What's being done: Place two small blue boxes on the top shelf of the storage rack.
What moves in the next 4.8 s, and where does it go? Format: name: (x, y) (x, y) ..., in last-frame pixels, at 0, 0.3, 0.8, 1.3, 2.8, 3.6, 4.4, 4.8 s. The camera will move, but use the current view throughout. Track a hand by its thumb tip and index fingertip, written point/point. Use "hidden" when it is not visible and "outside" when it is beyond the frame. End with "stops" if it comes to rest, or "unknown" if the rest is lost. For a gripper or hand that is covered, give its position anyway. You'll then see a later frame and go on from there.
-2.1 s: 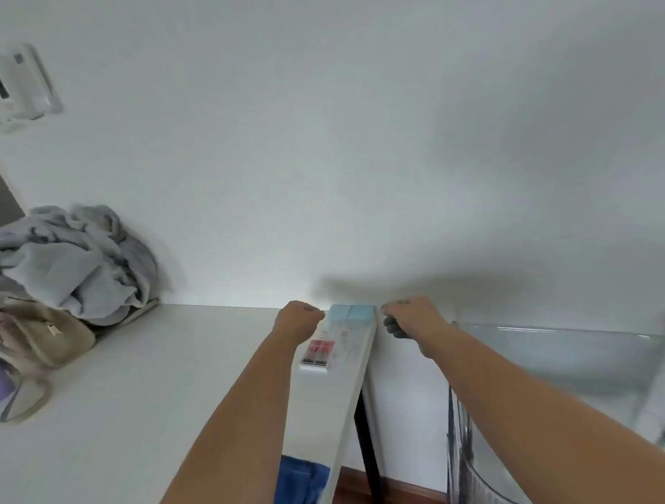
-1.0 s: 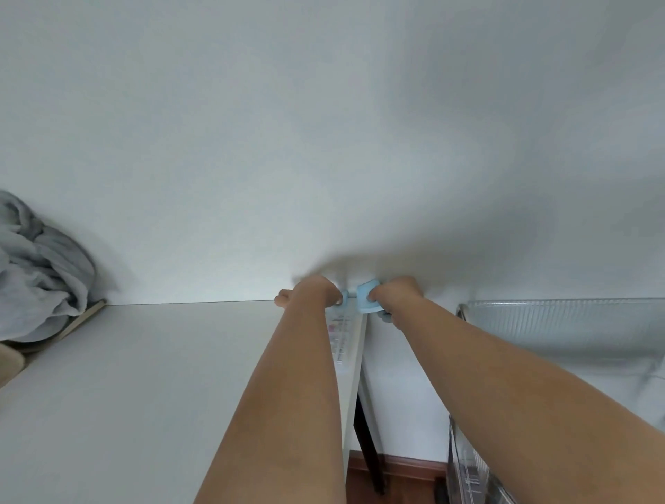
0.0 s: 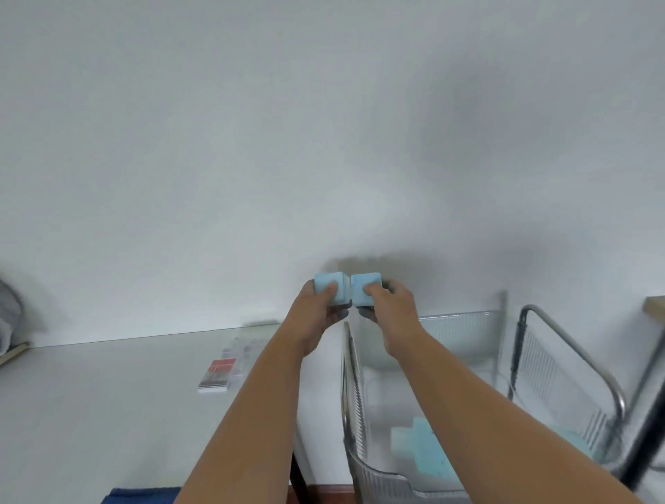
small light blue box: (330, 287) (390, 294) (445, 300) (449, 349) (476, 373) (482, 370) (469, 376) (469, 376)
small light blue box: (366, 288) (427, 295) (495, 298) (494, 339) (491, 370) stops
left hand: (334, 283)/(338, 281) (391, 294)/(396, 289) (444, 297)/(445, 293) (442, 351)/(436, 345) (462, 376)/(459, 377) (477, 383)/(466, 359) (458, 346)/(454, 340) (330, 260)/(332, 262)
right hand: (368, 289)/(366, 284) (419, 296)/(413, 289) (484, 297)/(478, 291) (499, 340)/(499, 337) (502, 371)/(498, 363) (504, 380)/(497, 369) (485, 353)/(476, 348) (398, 321)/(387, 320)

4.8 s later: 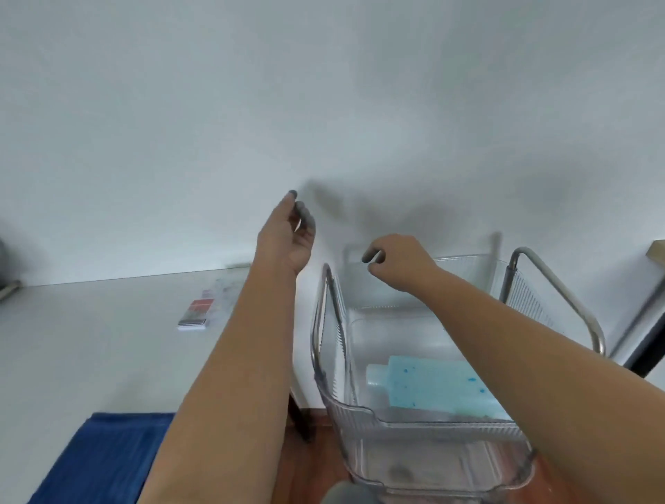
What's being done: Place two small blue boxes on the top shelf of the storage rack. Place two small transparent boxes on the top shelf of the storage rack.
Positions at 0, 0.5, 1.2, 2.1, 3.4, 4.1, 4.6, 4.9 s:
small transparent box: (213, 289) (213, 289) (213, 289) (181, 259) (404, 310) (412, 324) (411, 324) (408, 319)
small transparent box: (232, 287) (232, 287) (232, 287) (232, 283) (431, 308) (430, 322) (430, 323) (427, 318)
left hand: (301, 197)/(303, 199) (122, 274)/(120, 278) (190, 285)/(189, 289) (176, 251)/(177, 249) (400, 307)/(392, 295) (400, 325)/(400, 325) (399, 315)/(398, 306) (372, 259)/(373, 240)
right hand: (376, 263)/(364, 263) (245, 290)/(231, 293) (225, 288)/(227, 280) (228, 291)/(231, 275) (434, 319)/(423, 292) (433, 334)/(426, 308) (428, 323)/(422, 297) (389, 269)/(383, 259)

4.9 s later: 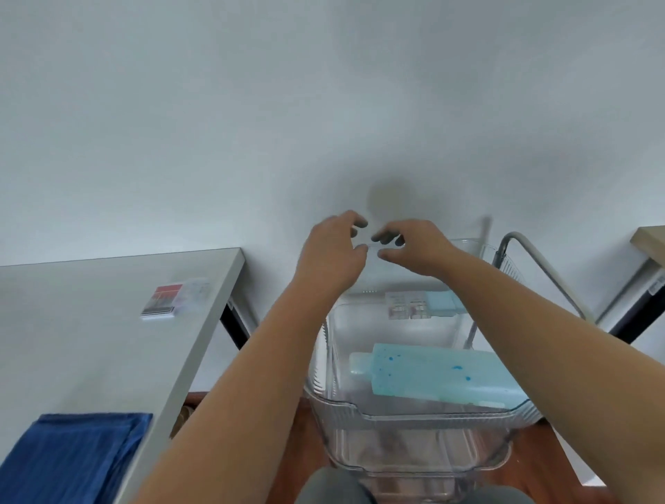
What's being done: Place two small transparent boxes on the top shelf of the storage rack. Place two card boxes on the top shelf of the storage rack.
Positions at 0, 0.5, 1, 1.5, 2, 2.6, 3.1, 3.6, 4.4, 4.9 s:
small transparent box: (193, 294) (193, 294) (193, 298) (202, 279) (333, 237) (374, 301) (379, 305) stops
red and white card box: (162, 300) (162, 300) (163, 300) (163, 265) (280, 222) (337, 235) (338, 238) (386, 253) (410, 298) (410, 296)
left hand: (362, 243)/(363, 222) (165, 308)/(162, 280) (159, 304)/(146, 316) (150, 267)/(138, 259) (272, 229)/(260, 215) (326, 240)/(317, 226) (326, 243)/(318, 228) (368, 244)/(373, 238) (368, 315)/(375, 299) (371, 311)/(377, 301)
right hand: (378, 253)/(373, 242) (219, 283)/(213, 257) (192, 306)/(187, 290) (204, 296)/(193, 268) (333, 262)/(326, 230) (375, 316)/(368, 289) (379, 321)/(373, 292) (394, 233)/(385, 232) (416, 293)/(419, 279) (414, 313)/(408, 287)

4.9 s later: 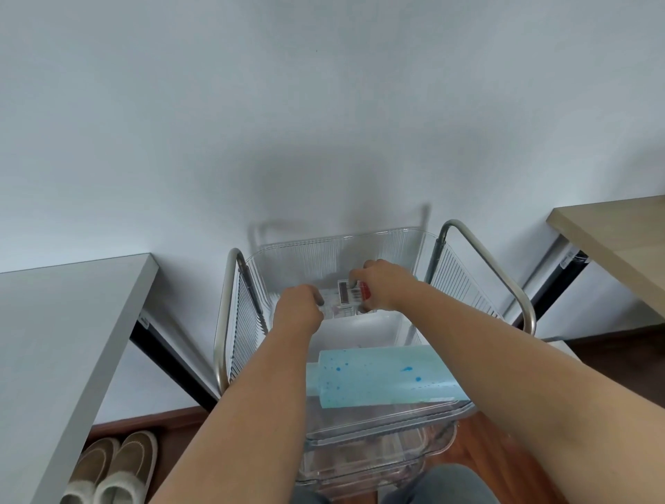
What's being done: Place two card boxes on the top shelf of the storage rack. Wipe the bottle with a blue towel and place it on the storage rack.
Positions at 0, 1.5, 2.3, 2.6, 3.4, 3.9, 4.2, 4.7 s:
dark blue towel: hidden hidden outside (520, 365) (535, 482) (488, 492) outside (485, 496)
translucent bottle of pale blue liquid: (387, 376) (387, 376) (387, 376) (387, 376) (382, 362) (375, 342) (391, 367) (378, 366)
left hand: (314, 312)/(319, 300) outside (217, 335)/(222, 320) (292, 372)/(298, 341) (326, 371)/(316, 336) (377, 327)/(370, 314) (393, 341)/(379, 290) (377, 282)/(371, 238)
right hand: (359, 310)/(351, 282) outside (357, 310)/(328, 290) (508, 272)/(487, 253) (433, 327)/(424, 321) (412, 320)/(377, 294) (380, 279)/(366, 302) (410, 310)/(402, 284)

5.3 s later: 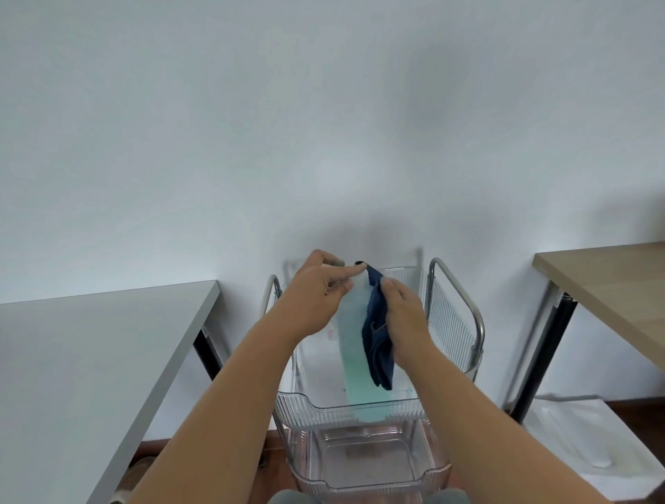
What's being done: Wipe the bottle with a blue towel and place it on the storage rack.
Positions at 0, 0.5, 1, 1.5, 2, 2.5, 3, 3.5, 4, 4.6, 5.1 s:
dark blue towel: (377, 333) (373, 341) (355, 334) (355, 343) (359, 346) (337, 332) (338, 337) (348, 358) (347, 355) (345, 357) (341, 359)
translucent bottle of pale blue liquid: (356, 338) (347, 342) (335, 341) (331, 333) (331, 334) (316, 335) (315, 337) (317, 339) (314, 340) (313, 339) (309, 343)
left hand: (348, 279)/(364, 264) (348, 290)/(351, 281) (344, 289)/(335, 285) (328, 283)/(337, 271) (324, 292)/(328, 280) (314, 287)/(308, 282) (317, 287)/(308, 283) (320, 289)/(308, 284) (314, 282)/(309, 263) (319, 283)/(311, 267) (323, 284)/(307, 272)
right hand: (380, 281)/(368, 296) (358, 279)/(343, 286) (356, 282)/(340, 285) (369, 305)/(353, 309) (334, 292)/(331, 301) (331, 290)/(327, 282) (342, 294)/(334, 289) (332, 308)/(329, 288) (327, 292)/(323, 280) (328, 295)/(324, 291) (328, 297)/(324, 300)

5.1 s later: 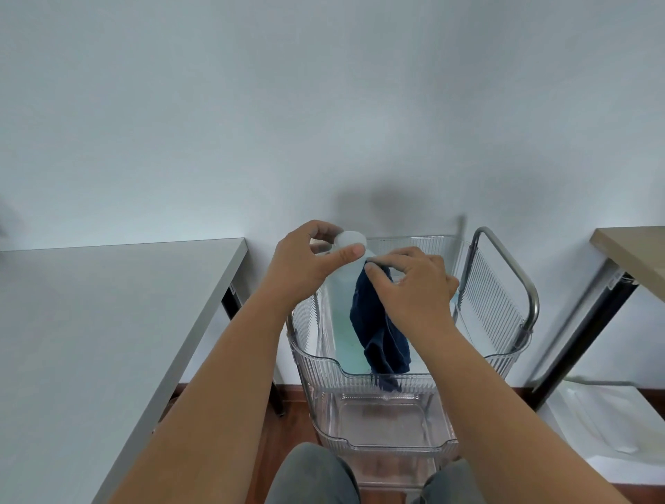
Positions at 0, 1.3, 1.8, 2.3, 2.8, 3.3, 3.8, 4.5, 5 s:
left hand: (364, 247)/(345, 234) (358, 258)/(346, 233) (364, 255)/(343, 235) (362, 256)/(346, 236) (355, 257)/(340, 240) (365, 250)/(347, 238) (365, 247)/(342, 239) (366, 249)/(349, 238) (353, 259)/(350, 233)
right hand: (367, 261)/(362, 264) (365, 268)/(362, 247) (358, 266)/(363, 242) (352, 264)/(344, 243) (378, 260)/(367, 251) (367, 264)/(361, 256) (363, 259)/(358, 248) (357, 260)/(352, 241) (366, 273)/(368, 247)

